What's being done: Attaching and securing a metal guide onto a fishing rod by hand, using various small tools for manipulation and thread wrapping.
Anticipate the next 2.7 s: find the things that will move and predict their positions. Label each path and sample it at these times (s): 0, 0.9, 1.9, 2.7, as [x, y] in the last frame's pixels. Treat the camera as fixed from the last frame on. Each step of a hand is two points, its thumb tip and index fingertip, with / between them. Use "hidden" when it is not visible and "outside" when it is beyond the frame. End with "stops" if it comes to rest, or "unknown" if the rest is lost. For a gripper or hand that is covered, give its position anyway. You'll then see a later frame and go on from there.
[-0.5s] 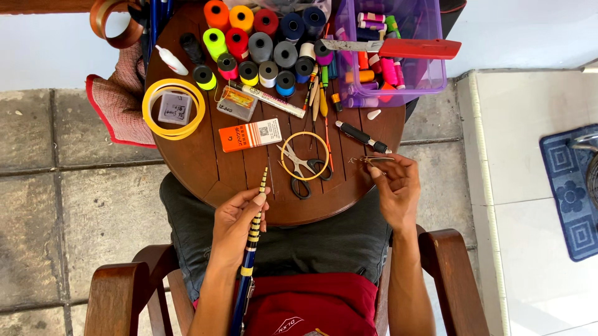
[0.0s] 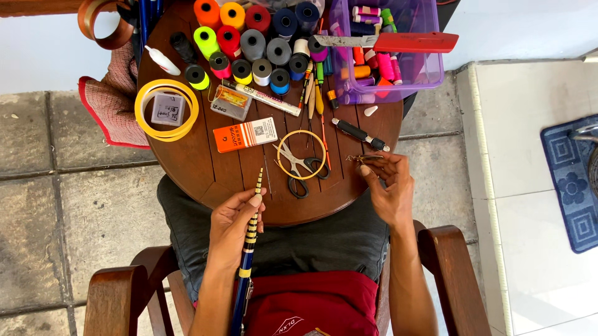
blue fishing rod with yellow bands: [248, 254] [245, 255] [227, 262] [223, 256]
metal rod guide: [368, 159] [369, 155] [281, 138] [267, 128]
left hand: [260, 199]/[264, 190] [258, 202]/[261, 190] [240, 204]/[242, 187] [231, 204]/[237, 178]
right hand: [362, 168]/[378, 153] [366, 166]/[380, 151] [283, 150]/[291, 134] [266, 140]/[271, 124]

